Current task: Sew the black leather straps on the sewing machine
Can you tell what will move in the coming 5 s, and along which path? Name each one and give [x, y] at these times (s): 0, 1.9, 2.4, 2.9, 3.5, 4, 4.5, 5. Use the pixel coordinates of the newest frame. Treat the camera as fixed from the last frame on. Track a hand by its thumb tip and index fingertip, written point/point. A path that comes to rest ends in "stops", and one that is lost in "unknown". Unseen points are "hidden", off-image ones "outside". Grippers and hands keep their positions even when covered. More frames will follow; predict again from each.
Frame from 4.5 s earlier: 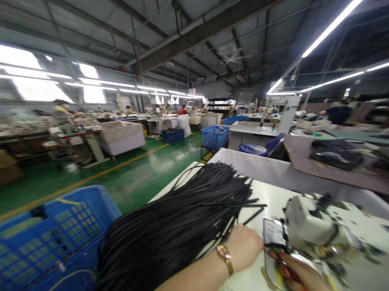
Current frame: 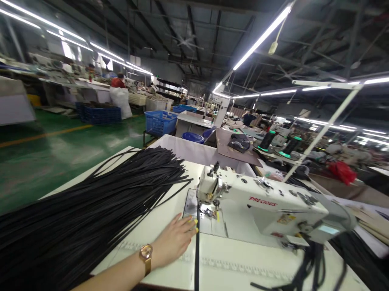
black leather strap: [198, 247] [198, 255] [198, 255] [198, 256] [198, 257] [198, 255] [198, 248] [199, 227]
small thread snips: hidden hidden hidden hidden hidden hidden outside [231, 287]

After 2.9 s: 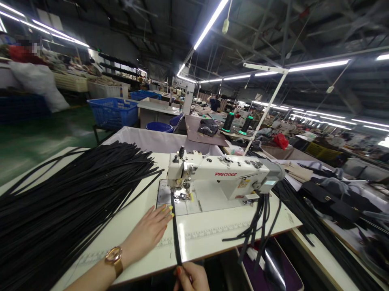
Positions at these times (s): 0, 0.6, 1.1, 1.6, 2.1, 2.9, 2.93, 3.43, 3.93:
black leather strap: [176, 234] [176, 235] [176, 234] [175, 229] [174, 211] [173, 198] [173, 197] [173, 193] [173, 192]
small thread snips: hidden hidden hidden [182, 268] [204, 247] [207, 241] stops
left hand: [164, 225]/[174, 215] [165, 225]/[175, 215] [165, 225]/[175, 215] [166, 225]/[175, 215] [165, 224]/[175, 214] [166, 216]/[174, 207] [166, 216]/[174, 207] [168, 211]/[174, 202] [167, 211]/[174, 202]

